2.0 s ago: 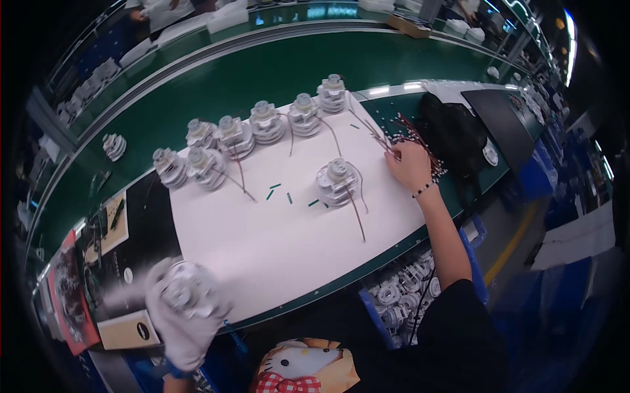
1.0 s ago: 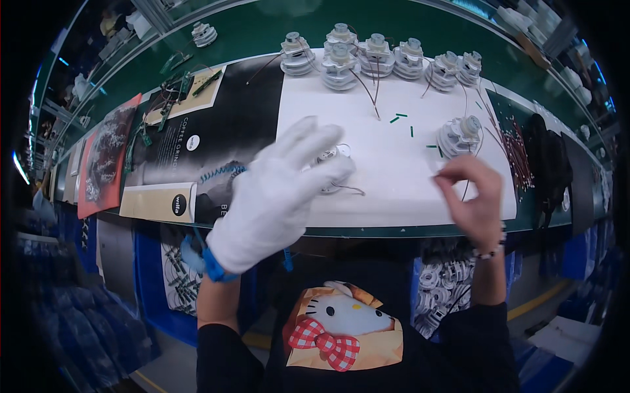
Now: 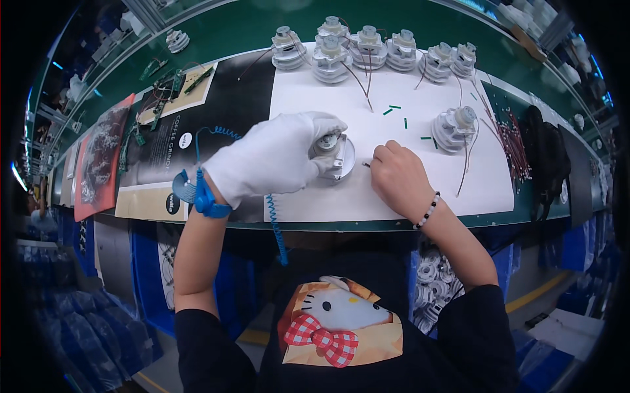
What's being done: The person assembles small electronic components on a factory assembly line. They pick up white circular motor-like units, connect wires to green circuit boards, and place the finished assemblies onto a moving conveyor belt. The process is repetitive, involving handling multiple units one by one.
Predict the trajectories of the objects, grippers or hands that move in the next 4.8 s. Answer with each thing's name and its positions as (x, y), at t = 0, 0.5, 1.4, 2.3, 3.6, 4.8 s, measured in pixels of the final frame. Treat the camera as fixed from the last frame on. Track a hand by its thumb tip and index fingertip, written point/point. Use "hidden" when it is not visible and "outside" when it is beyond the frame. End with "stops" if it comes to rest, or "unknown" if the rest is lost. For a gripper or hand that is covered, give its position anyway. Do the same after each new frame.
white motor unit: (333, 155) (345, 159) (341, 158) (333, 162) stops
wired green circuit boards: hidden hidden hidden (153, 98) (319, 234) (335, 223)
thin red and black wire: (367, 165) (362, 182) (380, 219) (369, 191) (362, 188) (363, 190)
left hand: (331, 156)/(337, 126) (341, 158)/(335, 133) (348, 161)/(343, 138) (153, 111)/(152, 107) (318, 237)/(318, 243) (327, 251)/(328, 242)
right hand: (378, 176)/(379, 174) (364, 185)/(360, 184) (353, 175)/(350, 179) (384, 215)/(377, 209) (345, 234)/(345, 231) (353, 222)/(356, 222)

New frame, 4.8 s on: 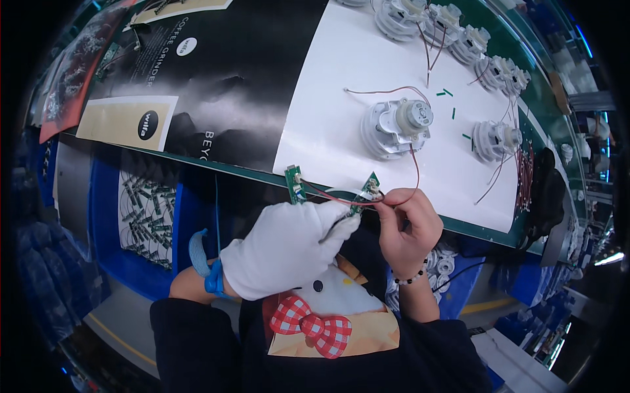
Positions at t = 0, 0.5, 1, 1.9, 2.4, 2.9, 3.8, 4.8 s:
wired green circuit boards: (362, 196) (366, 195) (366, 191) (378, 206) (355, 199) (349, 174) (351, 160) (348, 158)
thin red and black wire: (417, 172) (418, 172) (418, 172) (425, 182) (407, 175) (407, 175) hidden hidden
left hand: (345, 228)/(347, 216) (350, 224)/(342, 219) (343, 222)/(339, 218) (357, 236)/(362, 222) (340, 226)/(333, 223) (327, 204)/(326, 199) (329, 200)/(326, 193) (318, 182)/(316, 167)
right hand: (379, 200)/(386, 201) (383, 202)/(387, 200) (382, 198)/(386, 199) (392, 213)/(386, 181) (429, 85)/(434, 73) (365, 81)/(369, 80) (377, 156)/(381, 156) (387, 165)/(393, 82)

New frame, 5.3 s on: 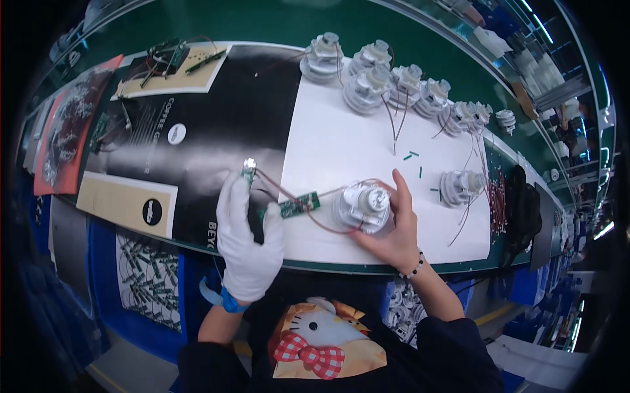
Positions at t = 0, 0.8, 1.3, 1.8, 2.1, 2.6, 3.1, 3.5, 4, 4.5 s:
white motor unit: (362, 207) (384, 9) (201, 14) stops
white motor unit: (506, 121) (506, 121) (506, 121) (481, 98) (493, 54) (360, 183) (368, 194) (368, 194) (364, 195) (348, 192)
wired green circuit boards: (297, 205) outside (368, 4) stops
thin red and black wire: hidden hidden hidden hidden hidden hidden (476, 179) (494, 184) (425, 235) (357, 205)
left hand: (270, 210)/(242, 178) (249, 224)/(223, 195) (243, 220)/(218, 193) (248, 222)/(230, 191) (241, 228)/(221, 192) (244, 230)/(220, 195) (271, 220)/(277, 177) (316, 203)/(339, 167) (385, 188)/(363, 180) (377, 179)/(339, 156)
right hand: (351, 233)/(391, 169) (378, 5)/(415, 0) (456, 74)/(464, 61) (475, 108)/(486, 103) (488, 74)/(494, 48) (339, 214)/(334, 190) (483, 185)/(481, 180) (502, 176)/(502, 170) (428, 242)/(426, 236) (363, 211)/(354, 214)

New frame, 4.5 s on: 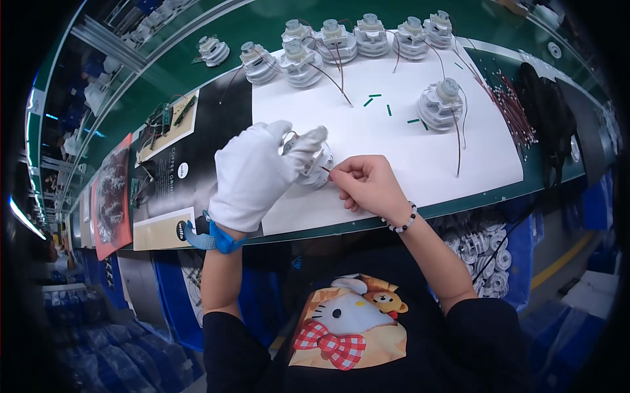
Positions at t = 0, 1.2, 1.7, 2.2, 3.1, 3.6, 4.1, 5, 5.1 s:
wired green circuit boards: hidden hidden hidden hidden (188, 198) (196, 221) (197, 216) (310, 223) (311, 224)
thin red and black wire: (327, 170) (325, 170) (368, 209) (365, 194) (360, 167) (359, 174) (348, 185) (334, 184) (336, 181)
left hand: (316, 139)/(284, 135) (308, 157)/(298, 132) (314, 157)/(302, 135) (311, 163)/(297, 134) (175, 178)/(178, 166) (185, 215)/(187, 199) (202, 229)/(201, 220) (299, 246)/(307, 253) (299, 246)/(309, 252)
right hand: (333, 173)/(331, 180) (327, 171)/(326, 177) (329, 167)/(329, 174) (336, 162)/(335, 171) (382, 184)/(369, 187) (382, 204)/(373, 202) (361, 228)/(360, 226) (328, 225)/(328, 219) (330, 225)/(330, 218)

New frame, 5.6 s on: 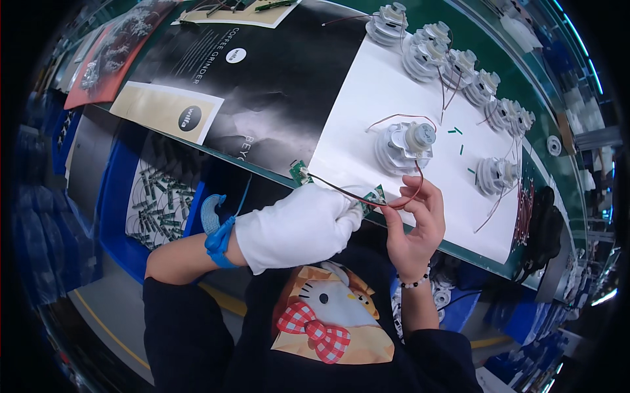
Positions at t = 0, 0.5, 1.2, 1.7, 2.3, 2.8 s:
wired green circuit boards: (370, 200) (381, 197) (373, 206) (347, 186) (342, 165) (346, 168)
thin red and black wire: (420, 183) (424, 182) (420, 190) (379, 175) stops
left hand: (353, 220)/(345, 226) (360, 217)/(359, 225) (347, 223)/(357, 224) (331, 202)/(333, 208) (323, 189)/(330, 188) (327, 197)/(336, 187)
right hand: (383, 207)/(392, 203) (387, 205)/(403, 190) (383, 217)/(378, 190) (386, 128)/(385, 117) (380, 151)/(384, 149) (380, 157)/(377, 152)

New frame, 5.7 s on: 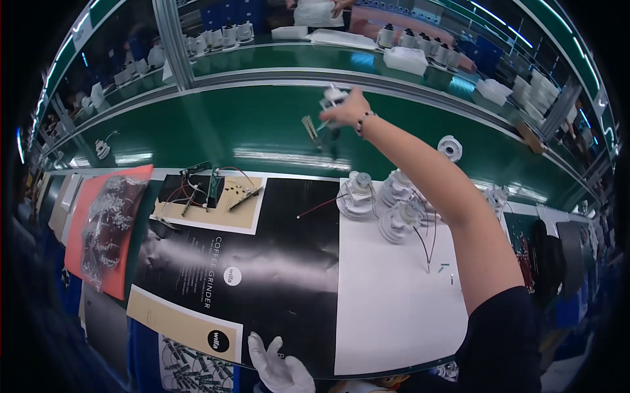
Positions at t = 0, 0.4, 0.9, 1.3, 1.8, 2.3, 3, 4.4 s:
white motor unit: (336, 104) (369, 141) (351, 151) stops
white motor unit: (450, 148) (438, 147) (425, 145) (423, 116) (374, 339) (391, 338) (380, 339) (380, 339)
wired green circuit boards: (320, 133) (336, 136) (315, 142) stops
thin red and black wire: hidden hidden hidden hidden hidden (515, 258) (558, 267) (434, 314)
left hand: (283, 362)/(247, 345) (291, 358)/(256, 341) (287, 355)/(255, 336) (289, 355)/(256, 335) (389, 350)/(359, 307) (391, 341)/(376, 320) (369, 360)/(332, 326) (389, 315)/(390, 294)
right hand: (317, 119)/(348, 93) (374, 161)/(376, 131) (414, 127)/(431, 138) (418, 101)/(417, 106) (361, 361)/(407, 299) (518, 264)/(520, 260) (556, 271)/(566, 264) (438, 316)/(439, 312)

